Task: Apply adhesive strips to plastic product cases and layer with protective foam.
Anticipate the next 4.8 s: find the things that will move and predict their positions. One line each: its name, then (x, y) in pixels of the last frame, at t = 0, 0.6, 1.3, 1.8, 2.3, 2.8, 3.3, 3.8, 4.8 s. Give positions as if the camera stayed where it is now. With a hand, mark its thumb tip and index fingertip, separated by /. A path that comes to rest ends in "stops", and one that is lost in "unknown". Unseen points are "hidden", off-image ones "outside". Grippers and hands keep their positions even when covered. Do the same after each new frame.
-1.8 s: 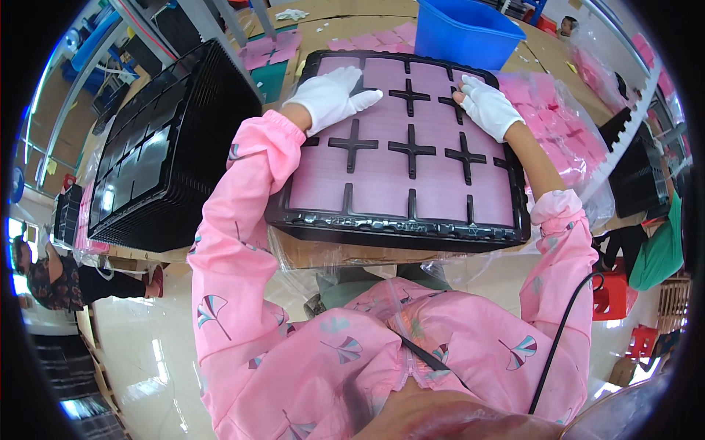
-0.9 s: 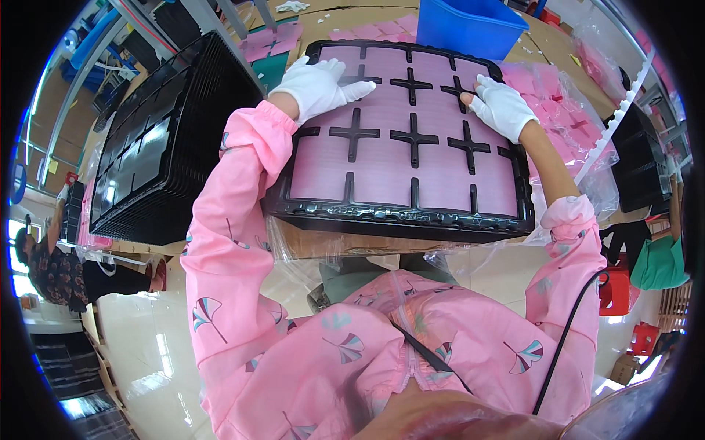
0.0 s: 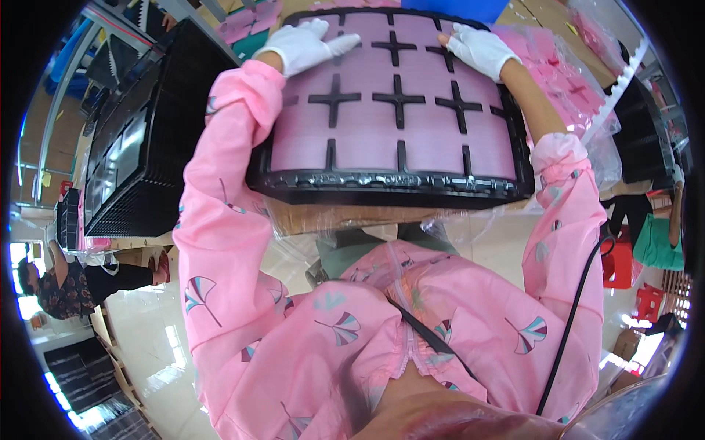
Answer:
left hand: (346, 46)/(322, 23) (325, 179)/(307, 112) (335, 203)/(312, 124) (330, 217)/(306, 134) (331, 225)/(305, 139) (327, 215)/(304, 136) (328, 221)/(301, 144) (330, 77)/(311, 43) (374, 139)/(346, 76)
right hand: (441, 41)/(458, 30) (473, 166)/(480, 133) (467, 174)/(474, 141) (478, 191)/(484, 158) (482, 196)/(489, 164) (481, 189)/(488, 158) (494, 191)/(496, 163) (474, 70)/(477, 52) (504, 78)/(512, 68)

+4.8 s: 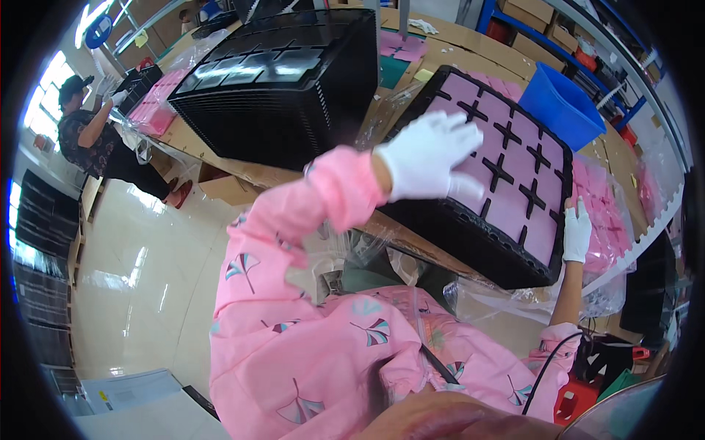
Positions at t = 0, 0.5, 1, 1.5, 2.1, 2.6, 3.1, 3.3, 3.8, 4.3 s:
black plastic tray with pink foam: (501, 157) (498, 157) (499, 143) (287, 12) (262, 47) stops
long white strip of adhesive tabs: (648, 236) (648, 236) (648, 236) (648, 236) (648, 236) (648, 236) (648, 236) (648, 236) (648, 236) (616, 237)
left hand: (473, 189)/(476, 136) (467, 232)/(479, 196) (459, 171)/(481, 163) outside/(197, 1) (203, 62)/(206, 65) (288, 89)/(280, 68) (297, 91)/(299, 78) (328, 96)/(331, 69) (636, 244)/(641, 201) (638, 215)/(637, 182)
right hand: (567, 197)/(575, 193) (565, 206)/(564, 201) (604, 192)/(591, 179) (572, 191)/(563, 181) (559, 189)/(552, 183) (556, 192)/(548, 185) (551, 197)/(544, 192) (567, 200)/(552, 193) (588, 233)/(605, 220) (573, 254)/(584, 237)

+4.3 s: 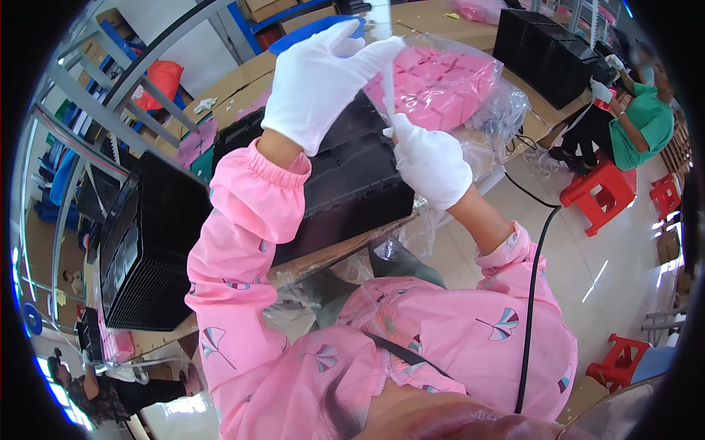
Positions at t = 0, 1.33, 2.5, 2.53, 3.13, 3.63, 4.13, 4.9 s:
long white strip of adhesive tabs: (389, 88) (316, 185) (301, 187) (301, 187) (297, 187) (296, 186) (285, 185) (242, 221)
small white adhesive tab: hidden (328, 160) (371, 168) stops
small white adhesive tab: hidden hidden hidden hidden hidden (313, 175) (273, 200) (235, 227)
left hand: (379, 48)/(359, 30) (327, 134)/(336, 132) (308, 136)/(316, 136) (308, 136)/(316, 136) (314, 132)/(320, 134) (318, 135)/(326, 135) (304, 127)/(312, 128) (344, 180)/(359, 177)
right hand: (401, 139)/(393, 117) (344, 150)/(337, 130) (383, 151)/(383, 157) (382, 153)/(382, 158) (367, 141)/(354, 129) (340, 174)/(330, 163) (352, 145)/(340, 138) (241, 214)/(245, 214)

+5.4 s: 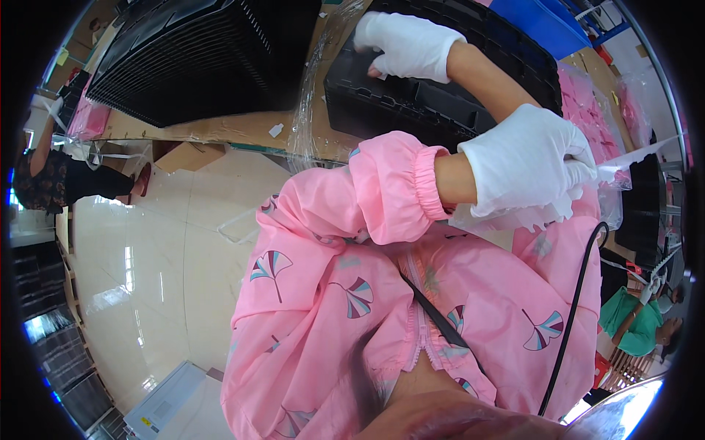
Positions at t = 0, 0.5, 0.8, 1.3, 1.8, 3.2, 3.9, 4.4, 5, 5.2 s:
long white strip of adhesive tabs: (611, 170) (556, 125) (552, 132) (548, 129) (545, 126) (594, 135) (591, 116) (555, 124) (565, 145) (567, 145)
small white adhesive tab: hidden hidden hidden (573, 124) (568, 116) outside stops
left hand: (583, 178)/(582, 178) (582, 106)/(576, 108) (583, 108)/(574, 102) (578, 103)/(570, 100) (571, 94)/(566, 91) (577, 121)/(577, 131) (565, 102)/(566, 113) (579, 99)/(578, 102) (584, 106)/(582, 107) (582, 110)/(576, 105)
right hand: (379, 62)/(370, 53) (588, 115)/(587, 103) (556, 129)/(569, 117) (553, 121)/(563, 115) (547, 117)/(562, 106) outside outside (603, 102)/(603, 91) (565, 154)/(579, 142) (560, 153)/(575, 151)

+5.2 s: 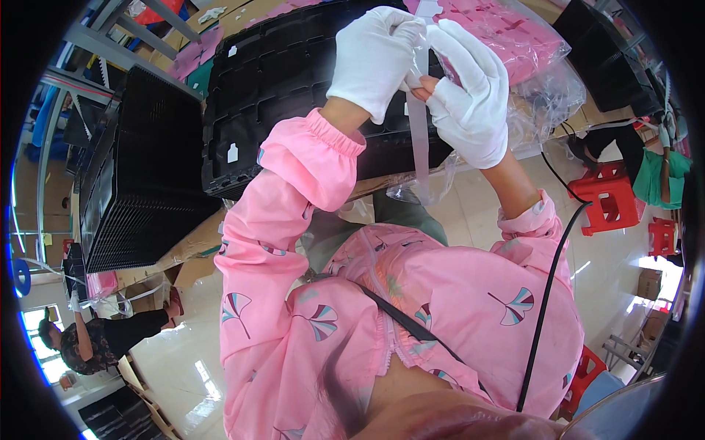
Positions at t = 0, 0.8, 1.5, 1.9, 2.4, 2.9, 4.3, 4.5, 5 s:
long white strip of adhesive tabs: (416, 77) (521, 36) stops
small white adhesive tab: (412, 108) (412, 108) (412, 108) (412, 108) (413, 109) (410, 109) (404, 111) (400, 115) (382, 95)
small white adhesive tab: (415, 80) (397, 7) (376, 7) stops
left hand: (416, 24)/(412, 23) (447, 132)/(454, 125) (434, 138)/(440, 133) (419, 143)/(427, 129) (385, 202)/(396, 193) (377, 211)/(385, 200) (363, 217)/(371, 209) (362, 218)/(370, 210) (219, 151)/(224, 136)
right hand: (425, 88)/(426, 76) (406, 1)/(399, 2) (391, 7)/(387, 8) outside (426, 96)/(423, 92) (426, 93)/(425, 94) (421, 102)/(422, 101) (422, 112)/(421, 111) (408, 85)/(408, 82)

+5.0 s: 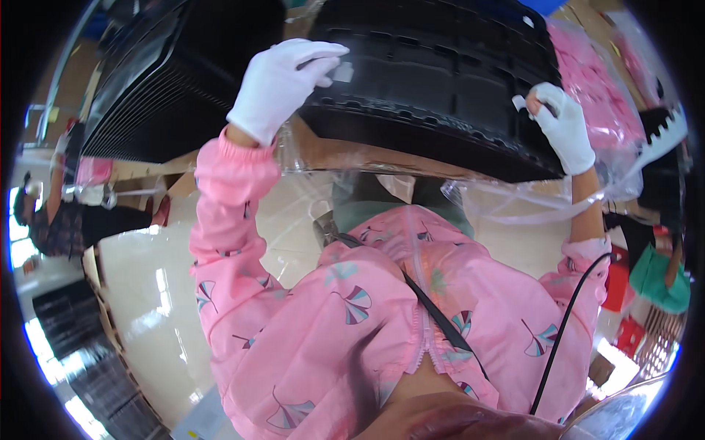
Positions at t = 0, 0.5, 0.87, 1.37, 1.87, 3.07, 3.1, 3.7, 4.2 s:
small white adhesive tab: (519, 102) (490, 69) hidden hidden hidden hidden hidden hidden hidden
left hand: (329, 62)/(342, 50) (358, 35)/(365, 24) (312, 58)/(328, 44) (275, 95)/(283, 70) (274, 97)/(282, 74) (270, 101)/(279, 79) (270, 101)/(280, 79) (306, 44)/(319, 27) (333, 14)/(348, 2)
right hand: (533, 103)/(533, 101) (505, 73)/(501, 68) (371, 44)/(357, 36) (364, 60)/(367, 62) (365, 58)/(367, 59) (366, 66)/(370, 66) (366, 67)/(371, 67) (331, 51)/(326, 46) outside

